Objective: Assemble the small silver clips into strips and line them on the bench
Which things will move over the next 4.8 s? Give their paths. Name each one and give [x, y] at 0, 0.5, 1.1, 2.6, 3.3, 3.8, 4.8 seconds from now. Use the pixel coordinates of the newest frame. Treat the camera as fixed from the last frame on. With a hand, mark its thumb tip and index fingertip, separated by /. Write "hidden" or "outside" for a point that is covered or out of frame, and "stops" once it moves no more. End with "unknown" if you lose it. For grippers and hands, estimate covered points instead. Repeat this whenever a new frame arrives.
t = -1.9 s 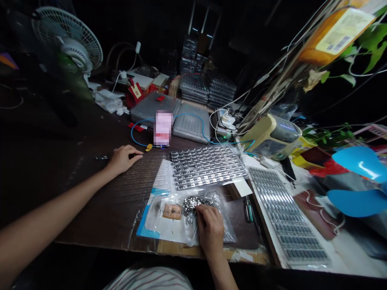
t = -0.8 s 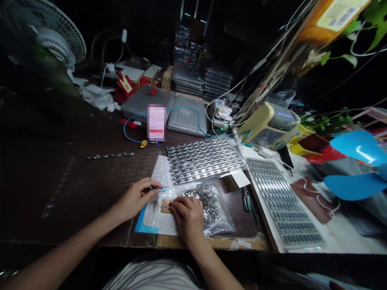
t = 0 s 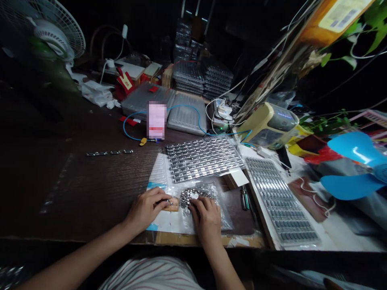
small silver clip: [167, 201] [170, 202] [168, 197] [172, 192] hidden hidden hidden
small silver clip: hidden hidden hidden hidden hidden [170, 144] [168, 202]
left hand: [168, 200]/[172, 199] [171, 203]/[175, 201] [167, 196]/[172, 195] [171, 188]/[175, 185] [141, 147]/[144, 147] [169, 142]/[169, 144] [168, 202]/[173, 201]
right hand: [193, 204]/[193, 200] [197, 202]/[192, 199] [170, 202]/[170, 201] [193, 204]/[189, 202] [170, 202]/[168, 201] [178, 203]/[176, 194] [197, 204]/[193, 203]

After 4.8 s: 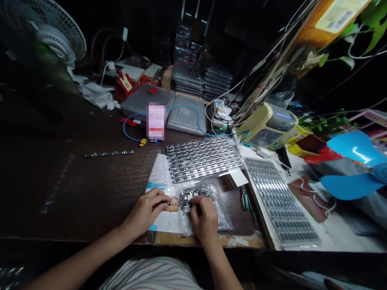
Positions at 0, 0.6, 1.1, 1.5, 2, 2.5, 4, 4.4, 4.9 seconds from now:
small silver clip: [167, 202] [168, 203] [165, 196] [165, 196] [176, 203] [176, 204] hidden hidden hidden
small silver clip: hidden hidden hidden hidden hidden hidden [170, 146] [161, 168] [167, 202]
left hand: [166, 202]/[172, 200] [170, 203]/[174, 203] [166, 197]/[169, 196] [166, 196]/[169, 195] [177, 204]/[179, 203] [177, 205]/[180, 205] [171, 144]/[170, 145] [165, 169]/[168, 167] [169, 202]/[172, 200]
right hand: [196, 203]/[192, 203] [192, 202]/[188, 201] [167, 202]/[167, 201] [187, 205]/[185, 198] [194, 201]/[189, 197] [194, 200]/[189, 197] [175, 203]/[173, 196] [198, 210]/[198, 199] [197, 203]/[194, 201]

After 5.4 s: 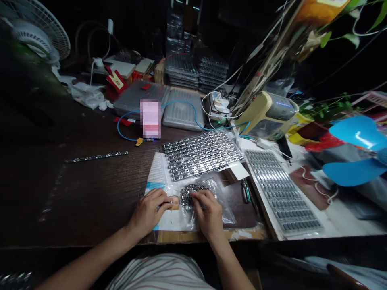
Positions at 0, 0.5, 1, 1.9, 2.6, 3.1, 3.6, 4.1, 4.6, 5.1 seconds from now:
small silver clip: [169, 202] [163, 195] [167, 193] [177, 202] hidden hidden hidden hidden hidden hidden
small silver clip: hidden hidden hidden hidden hidden [165, 143] [166, 199] [169, 201] [166, 196] [172, 194]
left hand: [171, 202]/[173, 202] [166, 195]/[168, 194] [169, 193]/[171, 192] [177, 199]/[180, 200] [140, 147]/[141, 148] [164, 143]/[165, 142] [168, 200]/[170, 198] [171, 203]/[172, 201] [168, 197]/[169, 195] [175, 196]/[176, 195]
right hand: [196, 198]/[190, 194] [171, 201]/[169, 197] [192, 195]/[190, 195] [193, 196]/[188, 193] [171, 201]/[168, 197] [193, 198]/[190, 196] [195, 196]/[191, 193] [195, 196]/[191, 195] [167, 202]/[169, 200] [190, 196]/[189, 194]

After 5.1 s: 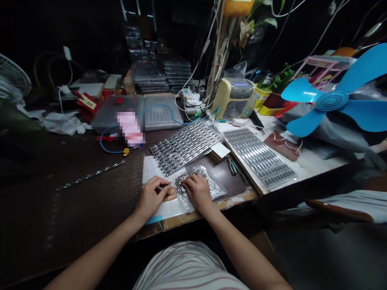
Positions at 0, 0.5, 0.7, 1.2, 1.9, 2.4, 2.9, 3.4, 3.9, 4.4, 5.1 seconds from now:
small silver clip: [166, 186] [173, 192] [173, 192] [140, 160] hidden hidden hidden hidden hidden hidden hidden
small silver clip: hidden hidden hidden hidden [149, 147] [152, 171] [165, 193] [166, 194] [162, 190] [171, 190] [173, 191]
left hand: [169, 187]/[170, 186] [175, 193]/[176, 191] [175, 194]/[176, 192] [145, 162]/[145, 161] [149, 147]/[150, 147] [153, 171]/[157, 168] [166, 194]/[168, 193] [167, 194]/[169, 193] [162, 191]/[164, 189] [172, 191]/[175, 190] [173, 191]/[176, 191]
right hand: [183, 184]/[182, 183] [187, 183]/[183, 182] [186, 183]/[183, 182] [187, 182]/[183, 181] [165, 194]/[164, 194] [185, 184]/[184, 183] [186, 182]/[182, 181] [180, 186]/[180, 187] [166, 194]/[164, 192] [183, 183]/[183, 184] [186, 182]/[182, 183]

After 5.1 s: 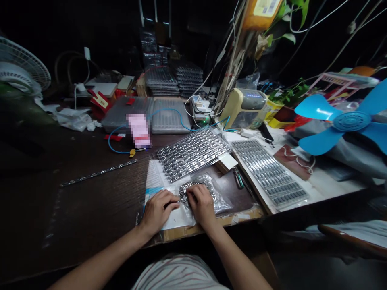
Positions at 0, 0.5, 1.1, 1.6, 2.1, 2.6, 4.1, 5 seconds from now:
small silver clip: [177, 200] [141, 158] hidden hidden hidden hidden hidden hidden
small silver clip: hidden hidden [158, 149] [165, 198] [168, 202] [165, 198] [153, 158] hidden
left hand: [177, 200]/[179, 200] [143, 157]/[144, 157] [158, 147]/[158, 148] [166, 198]/[169, 196] [170, 203]/[172, 202] [166, 199]/[167, 198] [155, 160]/[157, 160] [161, 146]/[161, 148]
right hand: [190, 192]/[186, 192] [171, 203]/[172, 203] [179, 199]/[178, 190] [189, 193]/[188, 193] [191, 192]/[187, 192] [167, 202]/[167, 200] [190, 193]/[185, 193] [167, 203]/[167, 202]

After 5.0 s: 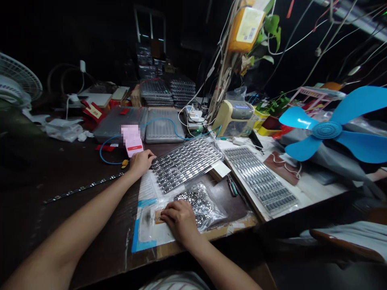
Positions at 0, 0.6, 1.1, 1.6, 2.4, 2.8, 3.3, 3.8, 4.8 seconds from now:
small silver clip: [154, 157] [157, 210] [162, 214] [159, 210] [166, 207] [170, 212] [160, 203] [104, 181] hidden
left hand: [154, 156]/[154, 157] [157, 210]/[159, 207] [162, 214]/[166, 211] [159, 211]/[163, 208] [165, 208]/[169, 206] [171, 214]/[174, 211] [159, 200]/[163, 195] [106, 182]/[107, 180] [148, 186]/[153, 184]
right hand: [160, 215]/[160, 214] [182, 206]/[181, 203] [185, 201]/[182, 199] [170, 210]/[171, 210] [182, 203]/[181, 204] [185, 202]/[180, 200] [179, 206]/[176, 206] [161, 214]/[162, 214] [186, 203]/[182, 203]

